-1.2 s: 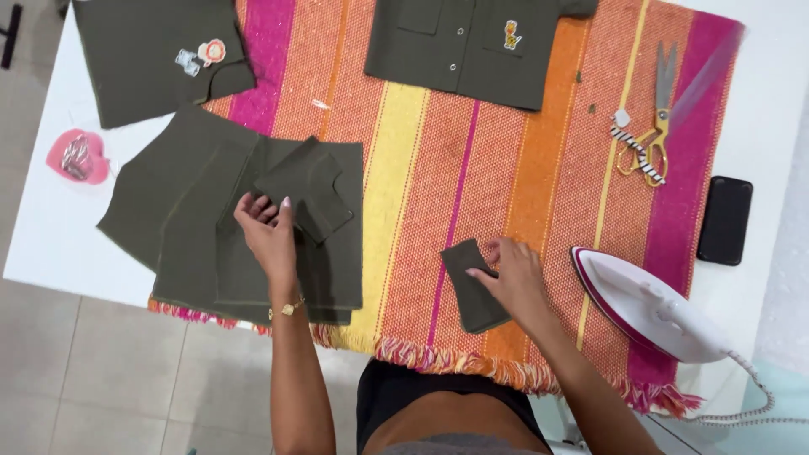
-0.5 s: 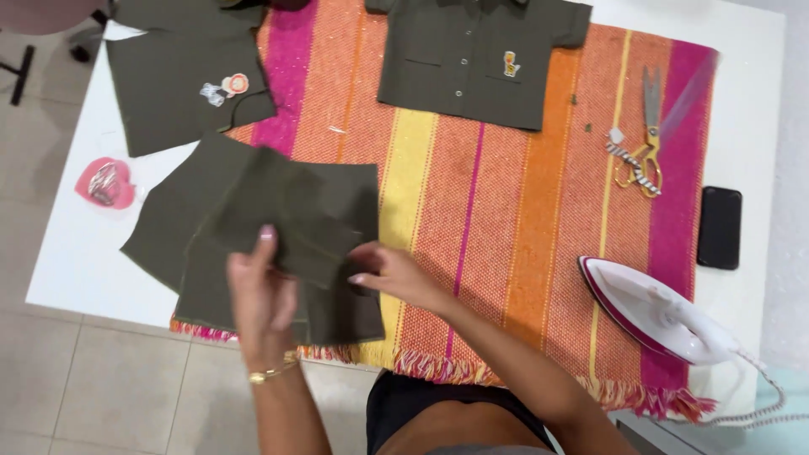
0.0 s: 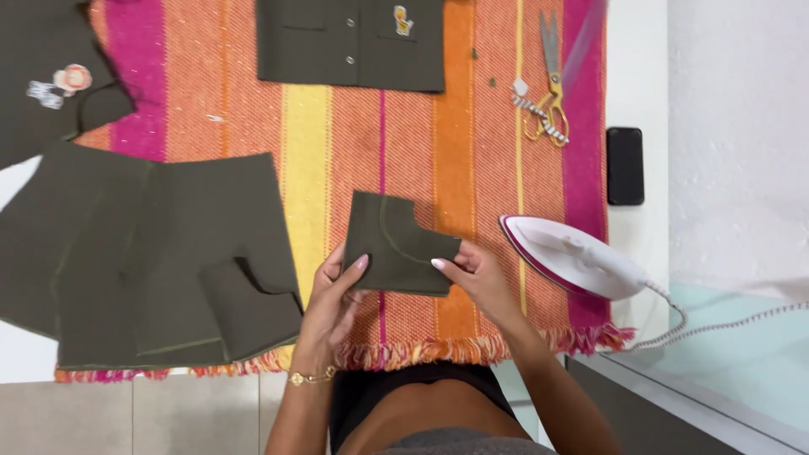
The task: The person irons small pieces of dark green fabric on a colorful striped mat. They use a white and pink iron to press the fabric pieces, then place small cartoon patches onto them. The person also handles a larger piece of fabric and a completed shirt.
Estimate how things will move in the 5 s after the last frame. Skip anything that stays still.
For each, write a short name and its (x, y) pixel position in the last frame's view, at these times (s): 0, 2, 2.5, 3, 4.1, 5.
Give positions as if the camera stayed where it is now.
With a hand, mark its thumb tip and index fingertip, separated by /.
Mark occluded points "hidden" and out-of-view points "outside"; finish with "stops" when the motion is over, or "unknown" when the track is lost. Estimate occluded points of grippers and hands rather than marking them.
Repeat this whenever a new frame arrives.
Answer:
small dark green fabric piece: (394, 246) (419, 272) (429, 267) (457, 275) (403, 312) (439, 341)
white and pink iron: (571, 257) (575, 249) (587, 209) (573, 225) (584, 221) (584, 221)
left hand: (367, 258)/(364, 231) (426, 252)/(428, 246) (431, 248)/(432, 241) (444, 266)/(447, 253) (407, 282)/(397, 254) (439, 324)/(439, 306)
right hand: (434, 265)/(433, 240) (547, 256)/(561, 240) (590, 237)/(611, 214) (554, 252)/(584, 233) (412, 297)/(420, 289) (449, 312)/(452, 292)

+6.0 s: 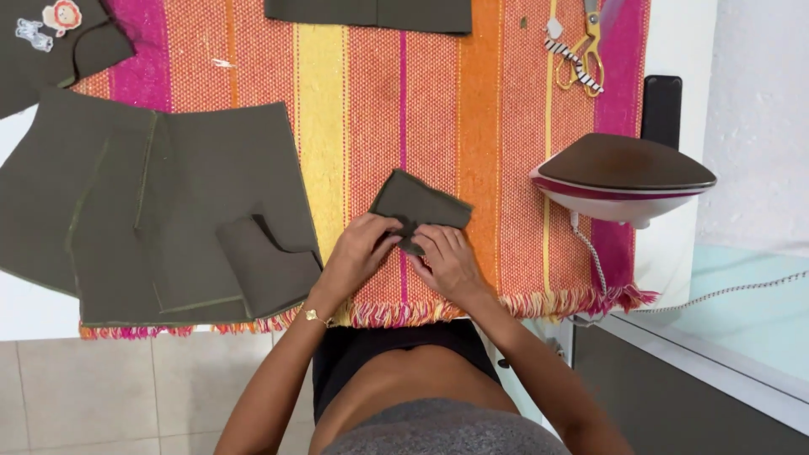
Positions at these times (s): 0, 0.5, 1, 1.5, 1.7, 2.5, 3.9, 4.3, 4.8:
left hand: (400, 240)/(403, 222) (398, 250)/(412, 229) (402, 255)/(403, 256) (398, 246)/(398, 237) (392, 247)/(397, 234) (402, 258)/(411, 243) (415, 265)/(425, 237) (416, 269)/(431, 238) (416, 271)/(439, 242)
right hand: (410, 257)/(414, 241) (424, 243)/(430, 249) (422, 253)/(415, 246) (416, 237)/(416, 230) (414, 231)/(416, 224) (434, 238)/(437, 232) (443, 254)/(443, 241) (445, 251)/(447, 242) (455, 247)/(458, 238)

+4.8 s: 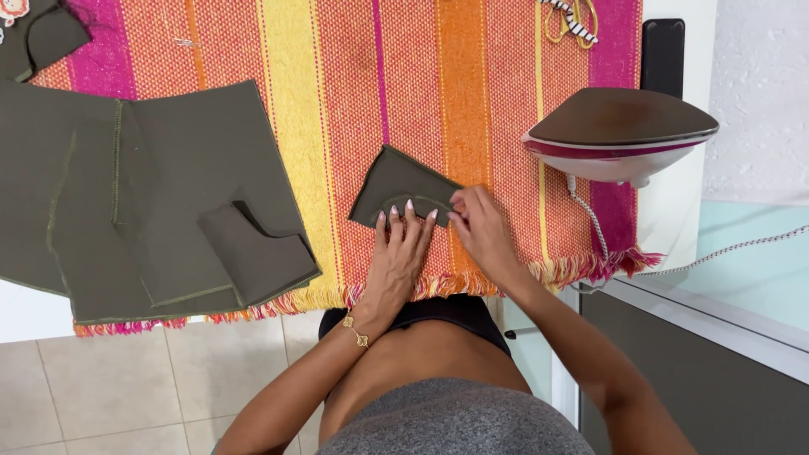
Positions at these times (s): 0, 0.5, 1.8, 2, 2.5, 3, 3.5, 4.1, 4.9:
white and pink iron: (619, 134) (619, 134) (516, 241) (509, 237) (483, 225) (465, 219) stops
left hand: (409, 248)/(430, 215) (413, 246)/(430, 215) (409, 247)/(432, 212) (402, 244)/(423, 206) (383, 244)/(393, 196) (385, 220)/(371, 203) (390, 219)/(382, 218) (385, 226)/(380, 228) (392, 226)/(386, 227)
right hand: (448, 220)/(450, 211) (451, 239)/(443, 225) (515, 257)/(526, 239) (501, 250)/(518, 233) (476, 241)/(493, 224) (458, 232)/(473, 213) (460, 231)/(475, 213) (462, 230)/(473, 209) (464, 227)/(476, 205)

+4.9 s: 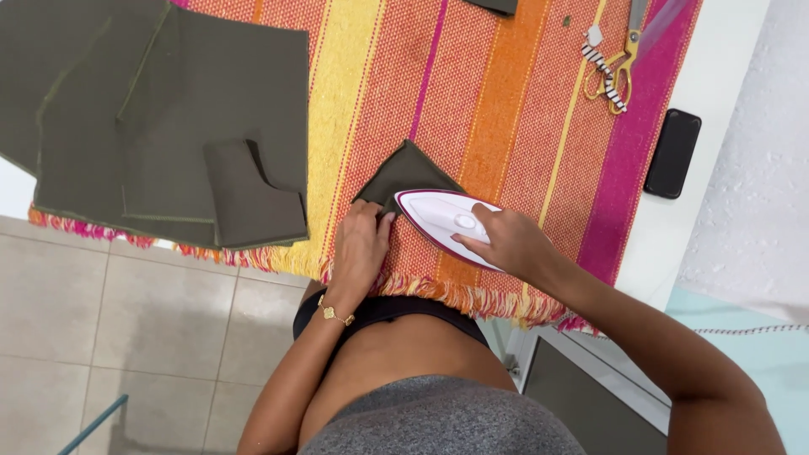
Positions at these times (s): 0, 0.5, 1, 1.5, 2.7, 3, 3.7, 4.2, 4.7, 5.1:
white and pink iron: (464, 226) (462, 220) (456, 218) (442, 215) (439, 212) stops
left hand: (391, 216)/(385, 217) (388, 220)/(377, 220) (385, 227)/(368, 220) (376, 235)/(351, 220) (347, 210)/(345, 207) stops
right hand: (459, 238)/(475, 222) (456, 233)/(470, 215) (451, 230)/(464, 212) (435, 231)/(449, 210) (430, 232)/(437, 216) (431, 231)/(436, 214) (428, 234)/(439, 215) (426, 235)/(441, 219) (425, 234)/(439, 217) (422, 233)/(434, 215)

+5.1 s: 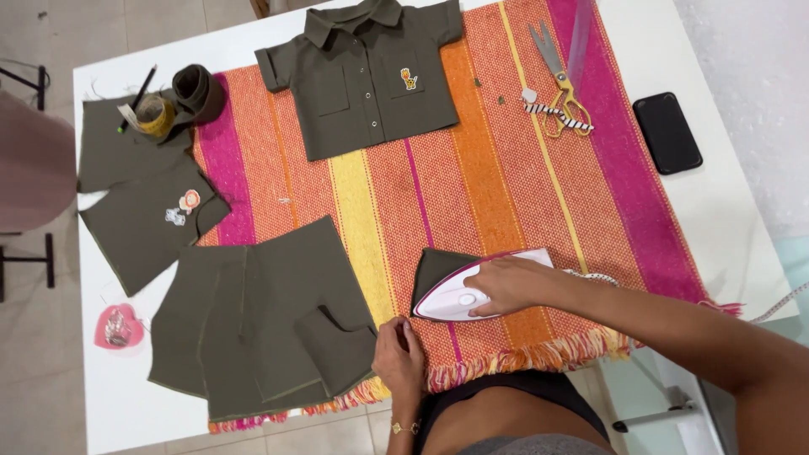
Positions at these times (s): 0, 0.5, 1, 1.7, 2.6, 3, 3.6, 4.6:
white and pink iron: (479, 287) (482, 287) (481, 285) (476, 287) (527, 298) (565, 319) (483, 300) (538, 303)
left hand: (403, 324)/(403, 322) (403, 325)/(403, 322) (403, 325)/(403, 323) (424, 335)/(423, 329) (432, 338)/(438, 325) (433, 338)/(439, 325) (423, 339)/(424, 331) (449, 326)/(443, 315)
right hand: (473, 316)/(478, 296) (473, 317)/(476, 295) (472, 317)/(477, 296) (476, 311)/(478, 293) (520, 306)/(536, 291) (557, 325)/(572, 308) (483, 312)/(491, 291) (529, 300)/(547, 287)

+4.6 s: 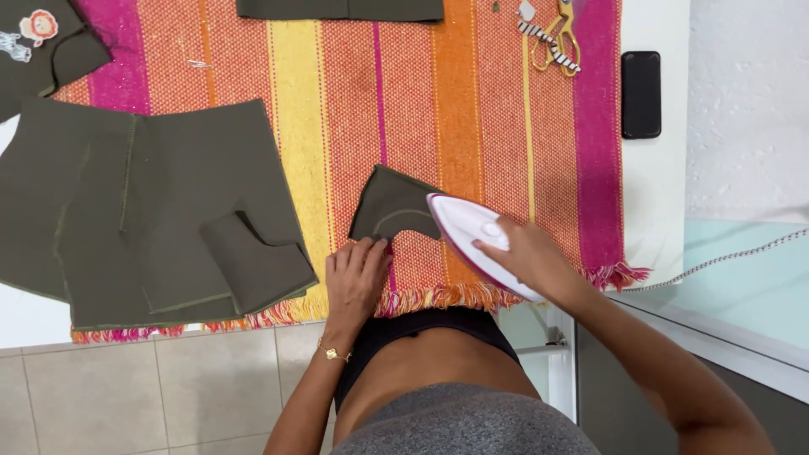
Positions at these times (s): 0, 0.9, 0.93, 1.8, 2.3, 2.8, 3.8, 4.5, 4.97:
small dark green fabric piece: (394, 203) (390, 238) (391, 234) (404, 211) (397, 215) stops
white and pink iron: (488, 244) (557, 213) (557, 213) (510, 213) (451, 207) (442, 197) (445, 208) stops
left hand: (389, 254)/(385, 242) (393, 213)/(399, 197) (394, 209)/(398, 195) (402, 228)/(398, 209) (391, 233)/(383, 217) (390, 233)/(383, 219) (388, 234)/(374, 232) stops
right hand: (479, 240)/(496, 229) (419, 243)/(417, 230) (421, 240)/(420, 229) (501, 221)/(518, 214) (436, 210)/(459, 200) (430, 196)/(450, 186) (429, 215)/(450, 205) (434, 217)/(452, 202) (434, 223)/(450, 203)

